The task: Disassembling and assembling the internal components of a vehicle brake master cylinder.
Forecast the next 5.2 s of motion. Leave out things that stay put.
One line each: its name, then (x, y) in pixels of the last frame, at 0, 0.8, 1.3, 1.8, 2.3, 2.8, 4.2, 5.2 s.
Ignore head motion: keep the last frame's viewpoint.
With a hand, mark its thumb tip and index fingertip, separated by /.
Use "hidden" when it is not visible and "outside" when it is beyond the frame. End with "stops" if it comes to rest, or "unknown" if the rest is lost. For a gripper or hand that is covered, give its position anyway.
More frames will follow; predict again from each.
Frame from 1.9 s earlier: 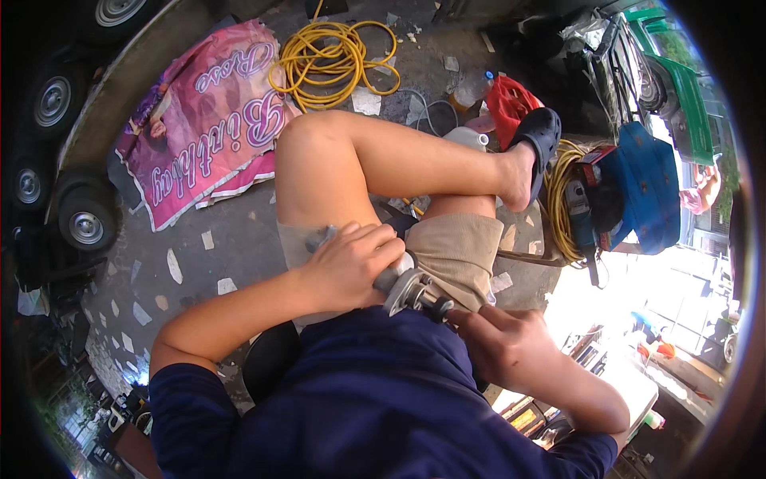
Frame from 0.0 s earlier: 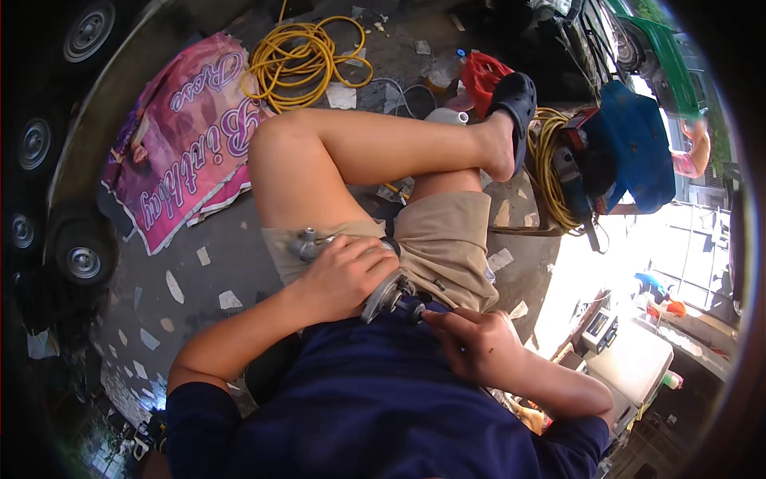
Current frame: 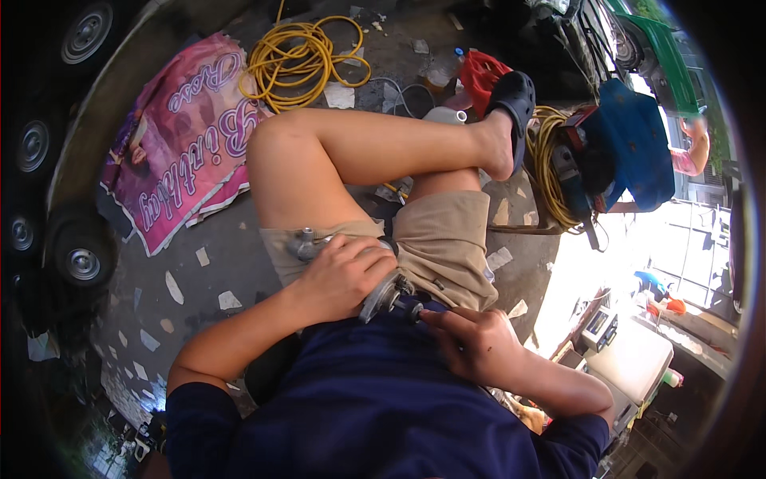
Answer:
metal brake master cylinder with white reservoir: (365, 281) (365, 280) (362, 273) (358, 278) (364, 272) (359, 271) (380, 284) (370, 264)
metal push rod with black rubber boot: (414, 311) (414, 305) (411, 300) (408, 300) (415, 302) (412, 286) (514, 267) (599, 160)
left hand: (376, 284)/(392, 261) (376, 275)/(387, 257) (378, 272)/(387, 250) (370, 280)/(386, 261) (382, 276)/(388, 253) (376, 276)/(387, 248) (401, 286)/(401, 263) (394, 283)/(381, 248)
right hand: (441, 331)/(429, 317) (442, 326)/(428, 307) (436, 322)/(427, 306) (436, 319)/(424, 301) (446, 327)/(428, 302) (446, 301)/(437, 287) (541, 299)/(547, 278) (590, 170)/(592, 165)

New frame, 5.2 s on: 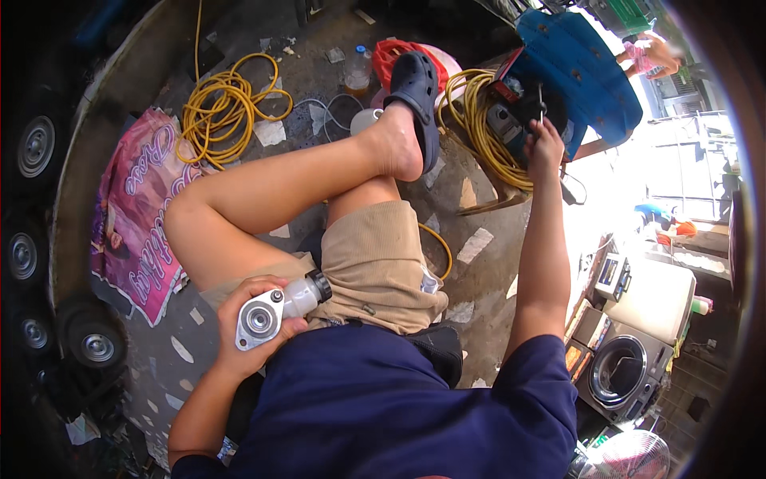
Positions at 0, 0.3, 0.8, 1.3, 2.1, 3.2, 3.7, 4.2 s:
metal brake master cylinder with white reservoir: (273, 311) (274, 300) (260, 254) (271, 263) (323, 262) (312, 267) (316, 268) (321, 255)
left hand: (302, 322)/(280, 294) (285, 313)/(245, 287) (212, 254)/(219, 249) (235, 276)/(216, 262) (261, 271)/(310, 265) (326, 354)/(272, 271) (325, 351)/(275, 274) (318, 338)/(269, 256)
right hand: (534, 123)/(536, 116) (511, 116)/(525, 110) (324, 303)/(313, 246) (328, 260)/(323, 242) (379, 255)/(351, 224) (359, 228)/(292, 254) (343, 232)/(292, 253) (357, 223)/(319, 219)

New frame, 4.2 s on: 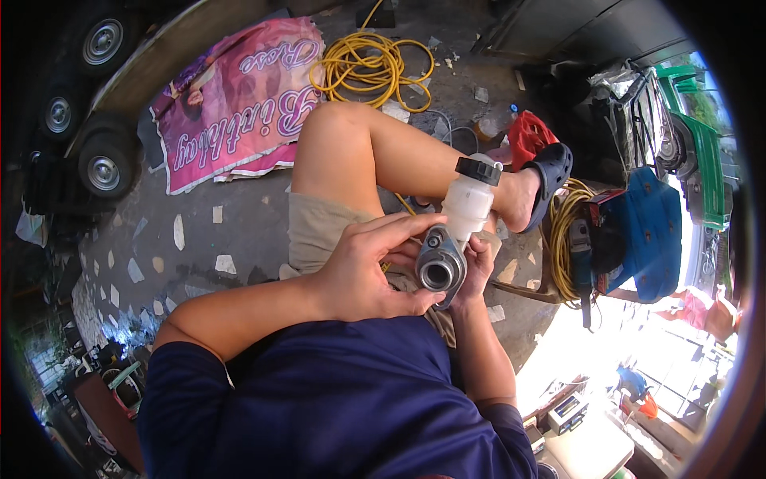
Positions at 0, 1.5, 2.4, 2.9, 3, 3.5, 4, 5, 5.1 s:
metal brake master cylinder with white reservoir: (451, 239) (440, 199) (415, 196) (378, 174) (372, 167) (388, 198) (323, 146) (393, 170) (387, 172)
metal push rod with black rubber boot: hidden hidden hidden hidden hidden hidden hidden (518, 228) (495, 225)
left hand: (434, 298)/(444, 211) (377, 190)/(370, 185) (387, 209)/(383, 158) (358, 182)/(347, 136) (365, 182)/(349, 131) (376, 221)/(369, 168) (321, 169)/(298, 125) (378, 186)/(387, 146) (374, 188)/(383, 147)
right hand: (476, 235)/(442, 212) (464, 246)/(481, 218) (430, 246)/(450, 218) (397, 271)/(406, 234) (399, 275)/(401, 246) (379, 281)/(373, 255) (564, 212)/(569, 211) (576, 277)/(563, 251) (560, 276)/(551, 246)

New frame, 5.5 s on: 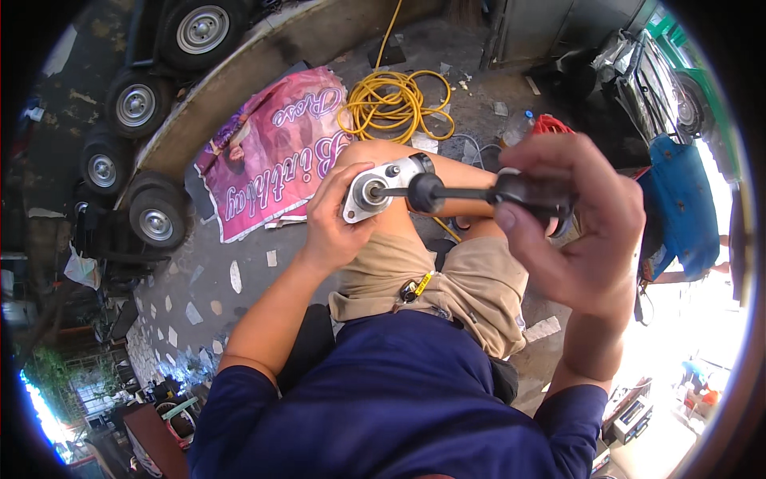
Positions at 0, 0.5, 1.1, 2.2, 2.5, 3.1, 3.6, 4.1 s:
metal brake master cylinder with white reservoir: (383, 186) (371, 179) (369, 173) (338, 188) (327, 193) (322, 187) (317, 182) (311, 179)
metal push rod with black rubber boot: (437, 193) (367, 149) (368, 127) (327, 158) (332, 162) (308, 150) (289, 142) (269, 151)
left hand: (375, 203)/(371, 166) (369, 187)/(356, 148) (370, 183)/(350, 147) (363, 184)/(349, 165) (358, 186)/(346, 171) (352, 188)/(336, 169) (350, 166)/(336, 149) (340, 165)/(328, 151)
right hand: (516, 209)/(509, 159) (394, 130)/(401, 110) (375, 110)/(377, 57) (356, 149)/(321, 96) (357, 172)/(307, 123) (330, 183)/(279, 125) (311, 137)/(260, 91) (289, 138)/(241, 102)

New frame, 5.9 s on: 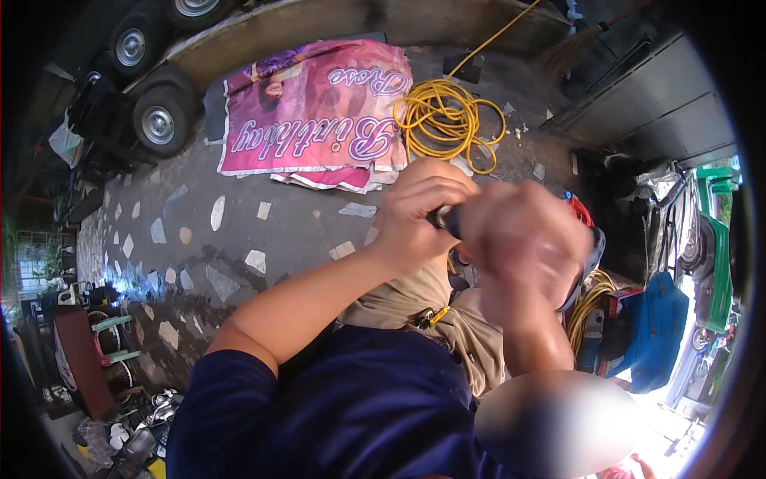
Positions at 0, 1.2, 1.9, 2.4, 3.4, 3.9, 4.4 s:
metal brake master cylinder with white reservoir: (438, 217) (430, 215) (438, 217) (435, 218) (417, 151) (483, 150) (491, 181)
metal push rod with black rubber boot: (456, 222) hidden (455, 210) (510, 262) (553, 310) (631, 341) (621, 306)
left hand: (473, 221)/(469, 202) (469, 221)/(466, 203) (463, 220)/(465, 202) (466, 227)/(467, 206) (414, 150)/(403, 133) (484, 135)/(498, 140) (494, 170)/(507, 171)
right hand: (494, 233)/(489, 243) (471, 212)/(460, 236) (522, 230)/(486, 259) (537, 238)/(490, 261) (592, 283)/(595, 268) (638, 455)/(630, 451) (673, 383)/(641, 366)

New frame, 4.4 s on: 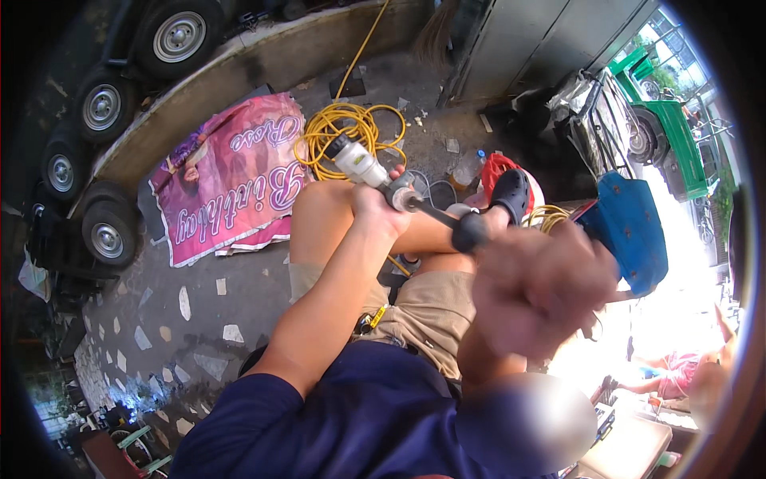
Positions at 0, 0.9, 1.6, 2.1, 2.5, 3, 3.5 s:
metal brake master cylinder with white reservoir: (377, 177) (375, 175) (460, 237) (388, 186) (439, 207) (537, 285) (568, 331)
metal push rod with black rubber boot: (464, 230) (449, 217) (515, 276) (590, 230) (570, 245) hidden hidden
left hand: (377, 165)/(387, 162) (370, 166)/(382, 162) (454, 244)/(430, 215) (374, 188)/(370, 172) (428, 205)/(445, 209) (532, 291)/(529, 291) (440, 228)/(438, 207)
right hand: (608, 281)/(549, 281) (564, 240)/(529, 255) (575, 237)/(559, 259) (588, 225)/(590, 223) (570, 255)/(578, 245) (546, 314)/(546, 299) (571, 331)/(587, 340)

